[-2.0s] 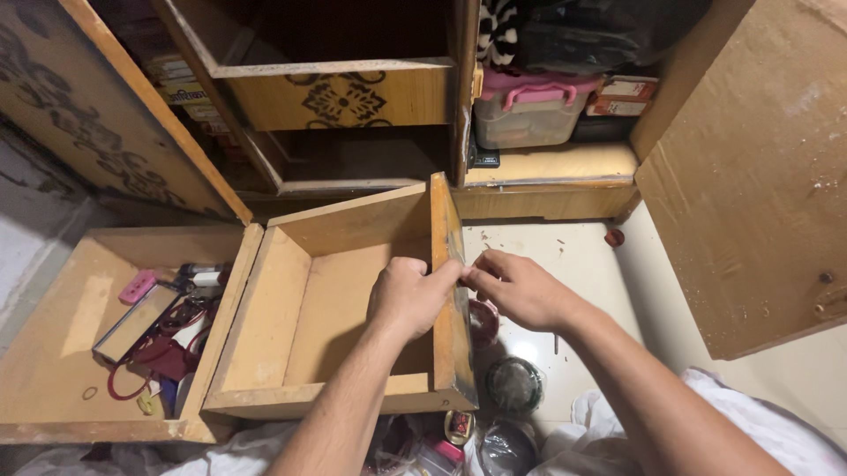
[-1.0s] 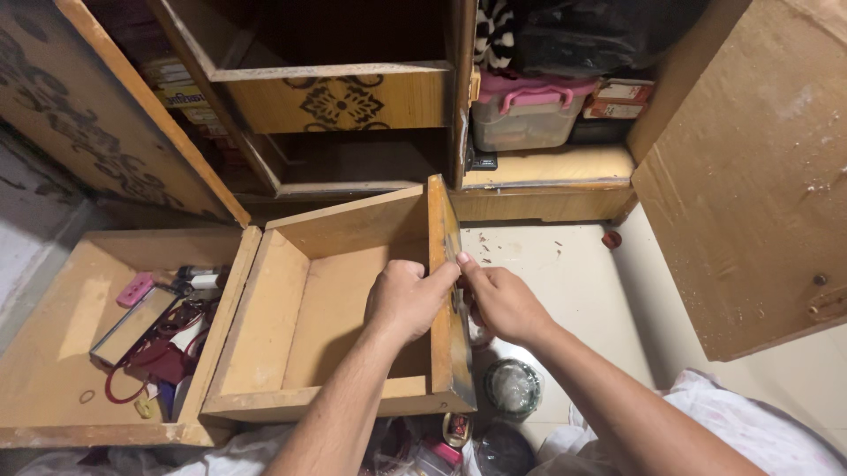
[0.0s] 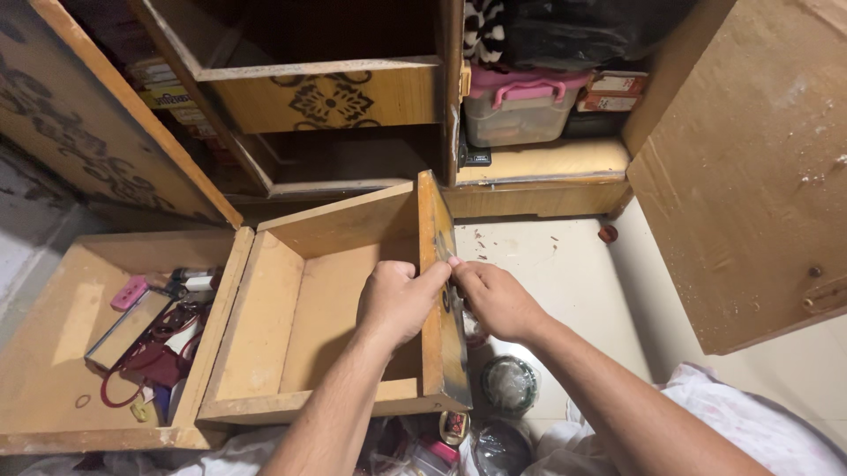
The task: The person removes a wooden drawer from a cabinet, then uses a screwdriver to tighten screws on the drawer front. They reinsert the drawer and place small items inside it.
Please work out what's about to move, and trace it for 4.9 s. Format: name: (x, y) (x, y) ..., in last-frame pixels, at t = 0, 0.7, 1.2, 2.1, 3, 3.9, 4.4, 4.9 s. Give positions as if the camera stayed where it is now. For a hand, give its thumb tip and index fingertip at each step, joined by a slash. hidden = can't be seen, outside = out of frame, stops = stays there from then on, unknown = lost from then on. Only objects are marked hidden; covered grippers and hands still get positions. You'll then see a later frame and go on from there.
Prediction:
left hand: (449, 265)/(423, 308) (447, 266)/(427, 306) (449, 268)/(421, 307) (411, 263)/(425, 278) (423, 296)/(432, 287) (435, 288)/(437, 284) stops
right hand: (456, 262)/(456, 296) (453, 254)/(455, 296) (450, 258)/(462, 303) (455, 289)/(447, 266) (466, 291)/(456, 273) (470, 287)/(463, 275) (469, 285)/(462, 275) (467, 276)/(463, 276)

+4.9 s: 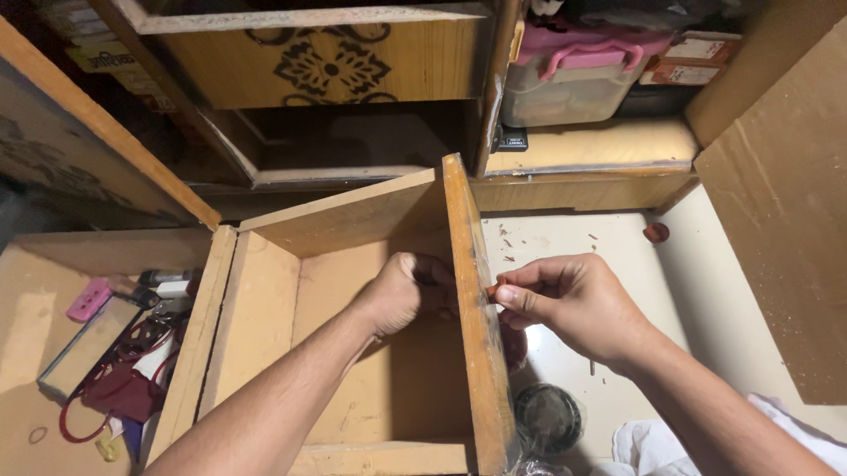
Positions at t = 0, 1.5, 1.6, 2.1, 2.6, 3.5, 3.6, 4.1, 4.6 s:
empty wooden drawer: (361, 336) (347, 333) stops
left hand: (460, 295)/(458, 294) (478, 287)/(449, 307) (480, 288)/(448, 300) (479, 290)/(440, 296) (485, 283)/(441, 292) (480, 288)/(443, 290) (483, 288)/(442, 290) (485, 295)/(443, 300) (488, 294)/(446, 294)
right hand: (505, 292)/(497, 289) (493, 325)/(488, 299) (492, 324)/(488, 296) (486, 308)/(489, 301) (484, 268)/(495, 320) (492, 295)/(494, 326) (489, 289)/(492, 328) (491, 280)/(493, 328) (492, 293)/(495, 316)

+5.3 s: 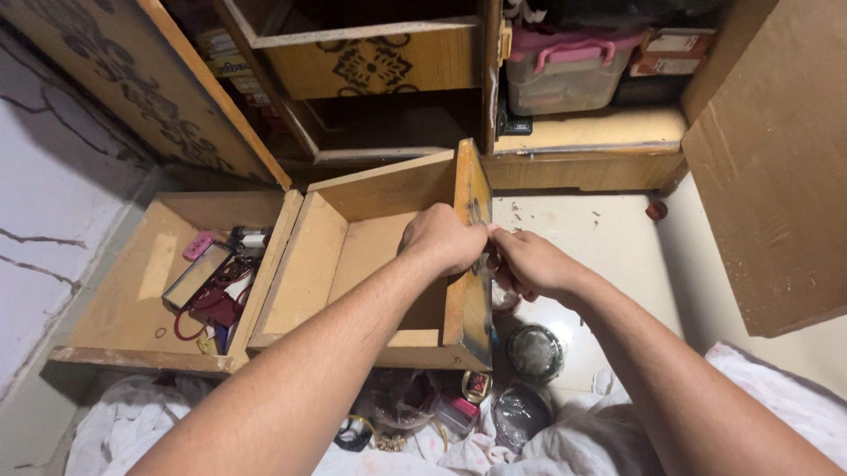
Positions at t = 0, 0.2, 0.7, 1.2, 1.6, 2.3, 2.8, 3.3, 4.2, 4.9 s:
empty wooden drawer: (379, 262) (377, 263) (377, 265) (373, 265) (376, 261) (381, 260) (373, 260) (262, 93) outside outside
cabinet door with black floral pattern: (146, 90) (146, 90) (146, 90) (146, 90) (146, 90) (146, 90) (146, 90) (146, 90) outside hidden
left hand: (490, 230)/(458, 240) (487, 236)/(459, 241) (484, 242)/(457, 245) (481, 241)/(456, 245) (485, 230)/(457, 237) (378, 197)/(355, 203) (273, 280)/(244, 271) (47, 128)/(66, 154) outside outside
right hand: (494, 225)/(497, 270) (492, 230)/(492, 268) (485, 245)/(491, 265) (484, 249)/(493, 264) (491, 227)/(499, 266) (471, 214)/(481, 237) (459, 226)/(463, 245) outside/(438, 27) (121, 3)/(150, 135) (66, 81)/(131, 135)

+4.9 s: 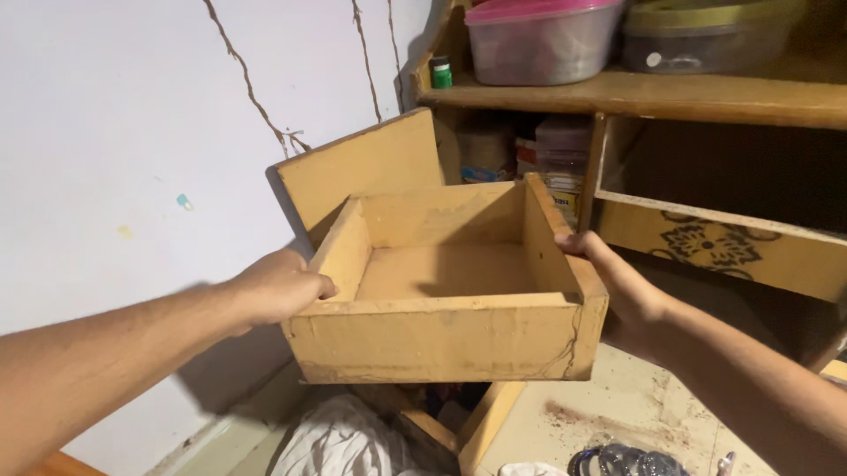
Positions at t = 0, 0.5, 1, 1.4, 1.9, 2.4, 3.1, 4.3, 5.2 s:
empty wooden drawer: (443, 280) (460, 270) (469, 235) (485, 262) (461, 301) (556, 343) (642, 422) (653, 432) (713, 426)
purple and yellow screwdriver: hidden hidden hidden hidden hidden outside outside outside (815, 425)
cabinet door with black floral pattern: (364, 172) (364, 172) (364, 172) (364, 172) (372, 176) (516, 229) stops
left hand: (330, 286)/(314, 296) (331, 256)/(324, 276) (310, 240)/(322, 272) (317, 272)/(313, 290) (333, 298)/(330, 315) (445, 341)/(425, 360) (524, 415)/(520, 413) (548, 405)/(530, 375) (764, 430)/(740, 440)
right hand: (559, 233)/(534, 259) (621, 142)/(563, 229) (489, 363)/(476, 351) (425, 373)/(423, 374) (544, 352)/(526, 350) outside outside outside outside

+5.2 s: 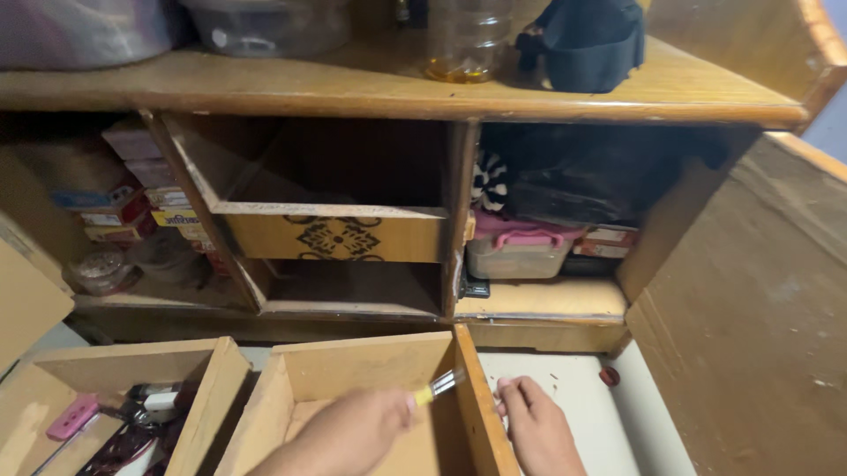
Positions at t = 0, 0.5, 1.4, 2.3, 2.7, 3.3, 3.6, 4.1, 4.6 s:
empty wooden drawer: (371, 423) (371, 431) (367, 442) (376, 438) (373, 442) (375, 464) (372, 464) (366, 461) (367, 470)
purple and yellow screwdriver: (417, 398) (419, 441) (420, 437) (416, 438) (415, 431) (421, 436) (419, 429) (420, 438) (420, 444)
left hand: (406, 404)/(397, 419) (411, 440)/(392, 463) (419, 432)/(401, 463) (418, 432)/(400, 456) (418, 433)/(406, 455) (417, 438)/(403, 444) (417, 439)/(395, 431) (432, 429)/(390, 457) (419, 419)/(400, 455)
right hand: (508, 383)/(505, 396) (509, 404)/(501, 414) (501, 402)/(488, 396) (504, 409)/(497, 392) (499, 407)/(490, 397) (486, 412)/(479, 403) (487, 408)/(478, 403) (479, 405)/(466, 405) (481, 401)/(466, 409)

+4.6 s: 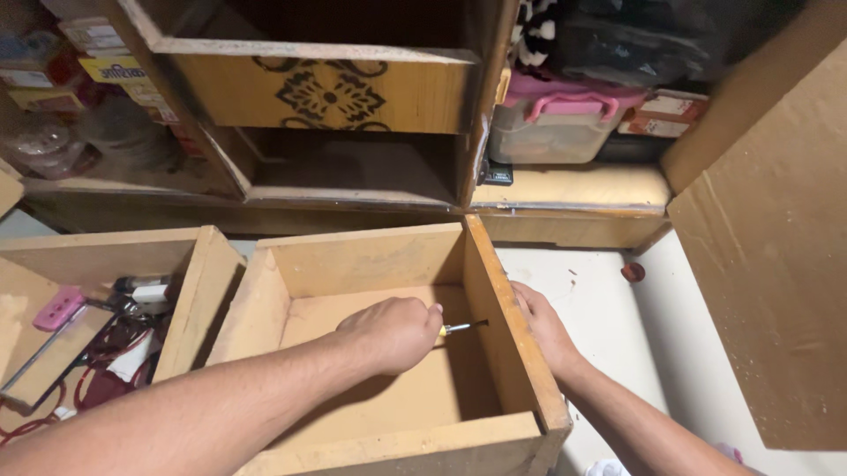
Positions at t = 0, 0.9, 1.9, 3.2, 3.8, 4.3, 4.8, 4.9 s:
purple and yellow screwdriver: (437, 332) (427, 326) (439, 329) (398, 317) (405, 329) (492, 299) (503, 299) (503, 300)
left hand: (436, 307)/(414, 342) (444, 307)/(411, 343) (443, 301)/(415, 344) (442, 292)/(407, 323) (485, 257)/(447, 308) (531, 308)/(505, 341) (546, 316)/(503, 343) (548, 320)/(507, 343)
right hand: (503, 291)/(484, 299) (502, 295)/(484, 303) (508, 292)/(497, 312) (513, 291)/(502, 313) (516, 299)/(516, 316) (519, 298)/(514, 307) (515, 297)/(506, 316) (516, 297)/(506, 318)

